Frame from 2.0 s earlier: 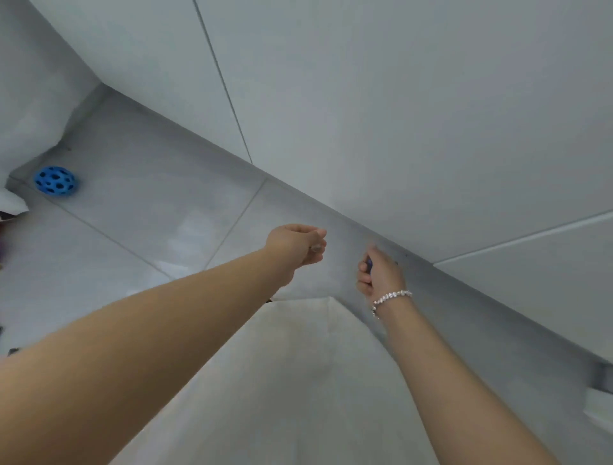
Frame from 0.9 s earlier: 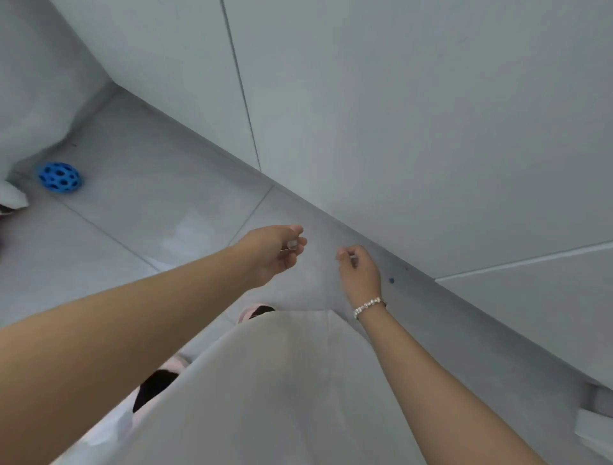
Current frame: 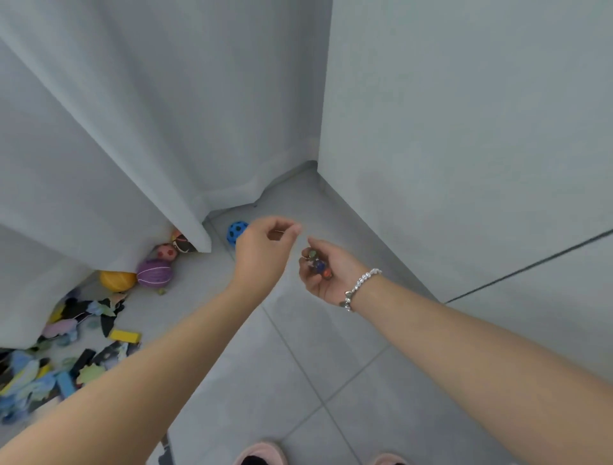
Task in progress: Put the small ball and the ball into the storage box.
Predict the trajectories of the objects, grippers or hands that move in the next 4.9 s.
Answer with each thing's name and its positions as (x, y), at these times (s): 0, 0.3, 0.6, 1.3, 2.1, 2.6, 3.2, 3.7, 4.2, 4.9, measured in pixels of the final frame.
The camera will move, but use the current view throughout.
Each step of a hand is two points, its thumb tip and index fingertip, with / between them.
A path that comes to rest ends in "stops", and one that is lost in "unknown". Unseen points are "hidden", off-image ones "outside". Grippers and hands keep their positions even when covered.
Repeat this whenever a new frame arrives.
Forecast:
blue perforated ball: (237, 232) (237, 232) (242, 248) (218, 311) (221, 292) (198, 292) hidden hidden hidden hidden
purple mini basketball: (154, 272) (154, 272) (154, 272) (154, 272) (160, 270) (119, 281) hidden outside stops
handful of colorful marbles: (320, 266) (296, 266) (296, 276) hidden hidden hidden hidden hidden hidden hidden
left hand: (296, 225)/(297, 226) (252, 237)/(240, 215) (247, 256)/(238, 237) (231, 319)/(207, 276) (164, 273)/(147, 251) (132, 273)/(110, 264) unknown
right hand: (304, 240)/(307, 253) (285, 245)/(287, 257) (287, 253)/(284, 265) (218, 276)/(206, 300) (210, 269)/(216, 281) (183, 265)/(192, 280) unknown

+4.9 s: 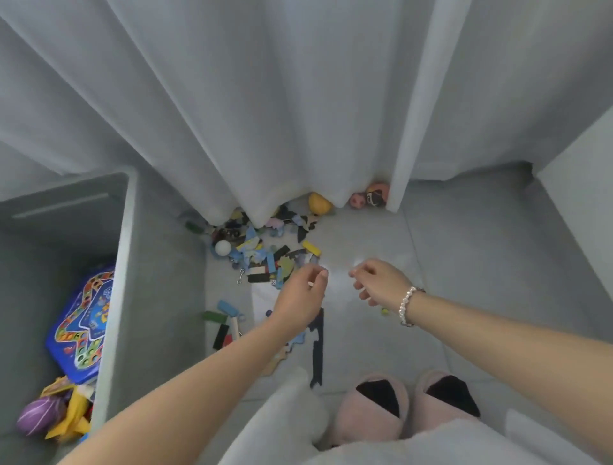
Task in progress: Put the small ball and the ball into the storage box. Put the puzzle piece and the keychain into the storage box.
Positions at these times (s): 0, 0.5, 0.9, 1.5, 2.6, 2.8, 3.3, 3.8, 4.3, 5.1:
long black and blue puzzle pieces: (317, 345) (317, 345) (319, 324) (325, 322) (308, 315) (309, 305) (316, 309) (253, 315) (242, 346) (244, 342)
left hand: (323, 267)/(328, 273) (338, 303)/(337, 306) (330, 336)/(313, 324) (327, 337)/(320, 320) (314, 316)/(302, 307) (319, 302)/(306, 296) (321, 304)/(310, 301) (256, 301)/(249, 302) (245, 333)/(235, 333) (245, 328)/(237, 328)
right hand: (355, 267)/(350, 275) (390, 313)/(397, 300) (379, 330)/(387, 326) (348, 322)/(354, 323) (345, 319)/(351, 323) (345, 319)/(351, 323) (342, 306)/(346, 305) (294, 302)/(299, 297) (265, 323)/(268, 305) (266, 313)/(266, 312)

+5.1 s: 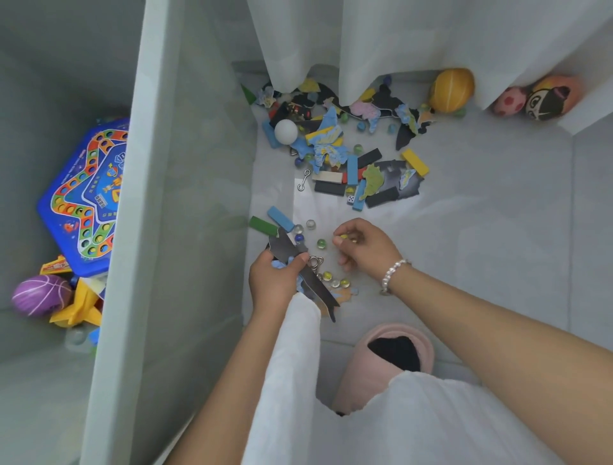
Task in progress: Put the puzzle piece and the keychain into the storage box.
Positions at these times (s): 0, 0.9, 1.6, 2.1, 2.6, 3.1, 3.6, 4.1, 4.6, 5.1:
long black and blue puzzle pieces: (303, 270) (17, 280) hidden hidden hidden hidden hidden hidden hidden hidden
left hand: (305, 252)/(298, 251) outside (229, 197)/(244, 182) (294, 291)/(288, 286) (298, 301)/(289, 297) (259, 330)/(250, 341) (248, 320)/(253, 336) (250, 324)/(259, 328) (278, 277)/(281, 286) (314, 253)/(307, 248)
right hand: (335, 237)/(336, 237) outside/(19, 220) (285, 199)/(278, 218) (332, 282)/(341, 266) (322, 287)/(338, 258) (313, 283)/(336, 249) (310, 284)/(335, 250) (311, 281)/(335, 249) (315, 279)/(322, 252) (344, 240)/(338, 235)

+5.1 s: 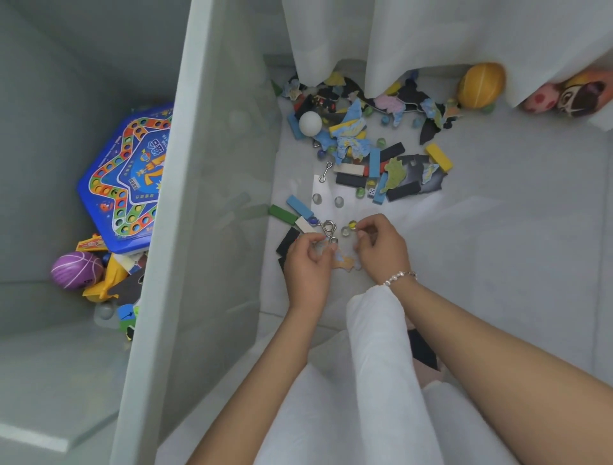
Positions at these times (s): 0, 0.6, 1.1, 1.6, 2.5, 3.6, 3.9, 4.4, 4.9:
metal ring keychain: (329, 230) (329, 230) (334, 227) (326, 223) (371, 222) hidden hidden hidden hidden
white, red and black building blocks: (298, 233) (298, 233) (298, 233) (298, 233) (298, 233) (316, 220) (297, 234) (308, 232) (312, 222)
left hand: (333, 244)/(326, 238) (337, 239)/(325, 234) (330, 238)/(325, 238) (330, 227)/(320, 216) (350, 216)/(358, 205) (314, 225)/(305, 201) (300, 240)/(287, 224) (311, 237)/(295, 222) (319, 223)/(310, 222)
right hand: (363, 232)/(357, 227) (343, 229)/(345, 217) (348, 220)/(355, 230) (349, 228)/(348, 230) (361, 209)/(343, 211) (352, 218)/(347, 233) (351, 216)/(346, 231) (429, 219)/(416, 228) (411, 217)/(400, 231)

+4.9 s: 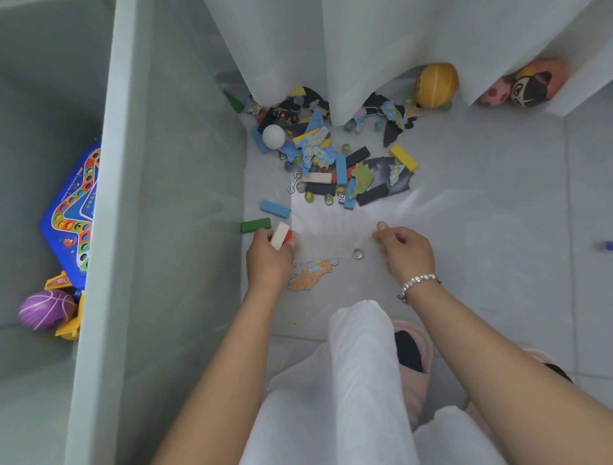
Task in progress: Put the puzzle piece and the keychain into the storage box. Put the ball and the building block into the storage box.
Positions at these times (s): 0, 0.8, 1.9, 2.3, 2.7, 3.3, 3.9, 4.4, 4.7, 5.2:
white, red and black building blocks: (282, 236) (276, 219) outside outside hidden hidden hidden hidden hidden hidden
left hand: (292, 235)/(283, 235) (286, 217)/(267, 192) (42, 136)/(39, 141) outside outside outside outside outside/(612, 252) (605, 219)/(603, 222) (532, 125)/(524, 93)
right hand: (381, 221)/(373, 235) (340, 228)/(352, 235) (182, 145)/(204, 160) outside outside/(15, 199) outside outside (587, 300)/(605, 287) (605, 270)/outside (596, 174)/outside

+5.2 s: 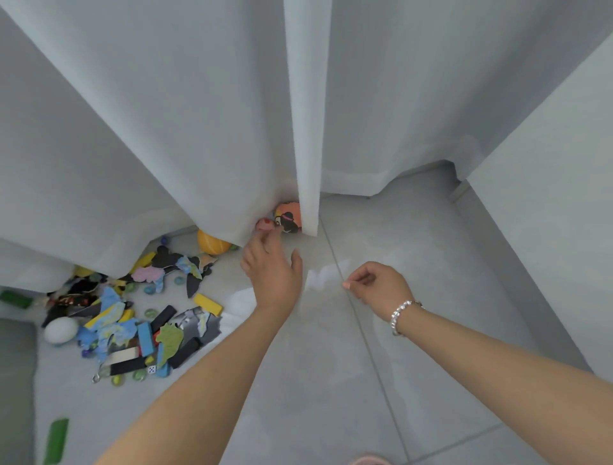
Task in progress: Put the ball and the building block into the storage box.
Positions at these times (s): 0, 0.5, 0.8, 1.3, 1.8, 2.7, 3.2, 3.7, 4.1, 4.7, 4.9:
orange cartoon-print ball: (288, 217) (290, 235) (299, 243) (296, 265) (311, 279) (316, 268) (324, 267) (331, 270) (323, 274) (298, 287) (298, 288)
small pink soccer ball: (264, 225) hidden hidden hidden (333, 318) (334, 304) (342, 304) (347, 307) (342, 310) (322, 321) (323, 322)
left hand: (291, 253)/(276, 231) (285, 251)/(273, 237) (307, 250)/(297, 222) (311, 269)/(296, 246) (323, 274)/(300, 258) (275, 209)/(278, 204) (272, 227)/(277, 214) (283, 243)/(287, 237) (246, 261)/(253, 258) (233, 248)/(207, 216) (232, 253)/(211, 223)
right hand: (342, 282)/(350, 283) (322, 281)/(329, 285) (319, 285)/(326, 288) (333, 292)/(326, 292) (324, 257)/(303, 280) (318, 244)/(311, 268) (325, 245)/(318, 267) (331, 247)/(324, 268) (320, 250)/(315, 270) (293, 263)/(291, 285) (293, 265)/(292, 285)

